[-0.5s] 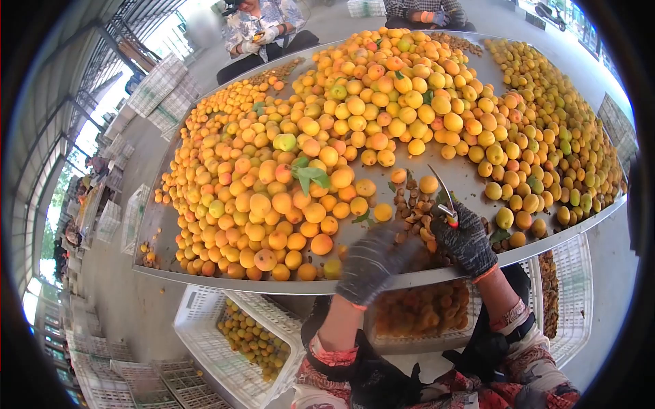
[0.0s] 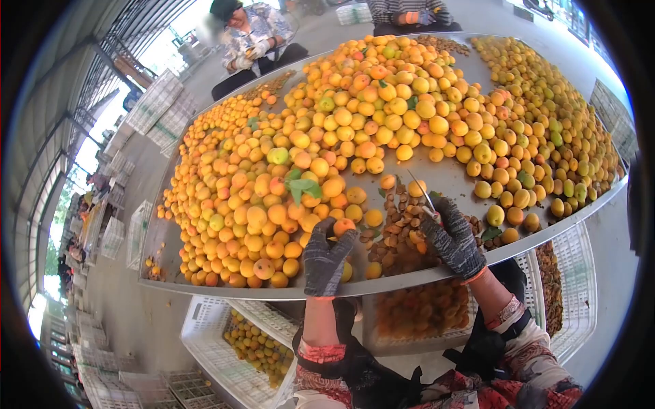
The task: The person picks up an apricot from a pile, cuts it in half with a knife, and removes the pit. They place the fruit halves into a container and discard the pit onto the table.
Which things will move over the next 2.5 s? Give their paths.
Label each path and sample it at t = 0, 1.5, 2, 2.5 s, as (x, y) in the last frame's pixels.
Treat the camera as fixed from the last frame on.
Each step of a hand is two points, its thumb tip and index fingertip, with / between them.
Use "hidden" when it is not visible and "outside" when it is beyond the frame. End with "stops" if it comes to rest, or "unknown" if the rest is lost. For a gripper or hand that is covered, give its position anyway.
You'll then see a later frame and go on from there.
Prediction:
small knife with curved blade: (427, 198) (410, 235) (404, 241) (404, 236)
orange apricot with red blush: (344, 228) (383, 228) (388, 234) (388, 227)
left hand: (351, 235)/(338, 224) (381, 243)/(377, 215) (381, 248)/(380, 224) (379, 231)/(382, 219)
right hand: (425, 227)/(429, 201) (415, 266)/(413, 242) (413, 270)/(409, 254) (406, 271)/(399, 252)

